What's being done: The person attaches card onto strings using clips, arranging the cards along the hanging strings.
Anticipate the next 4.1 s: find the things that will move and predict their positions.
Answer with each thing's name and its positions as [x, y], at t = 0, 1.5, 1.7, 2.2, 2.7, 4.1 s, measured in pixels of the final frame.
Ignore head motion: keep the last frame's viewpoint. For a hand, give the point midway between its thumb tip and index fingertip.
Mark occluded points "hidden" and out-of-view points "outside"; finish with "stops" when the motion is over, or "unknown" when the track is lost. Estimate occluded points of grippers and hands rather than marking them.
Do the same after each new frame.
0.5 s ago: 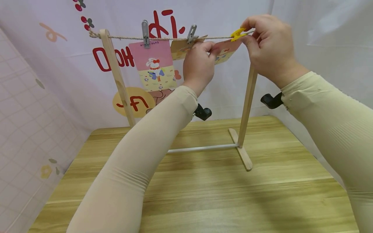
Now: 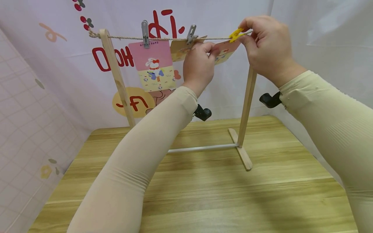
right hand: [241, 31] [239, 35] [239, 36] [239, 37] [239, 36] [240, 22]

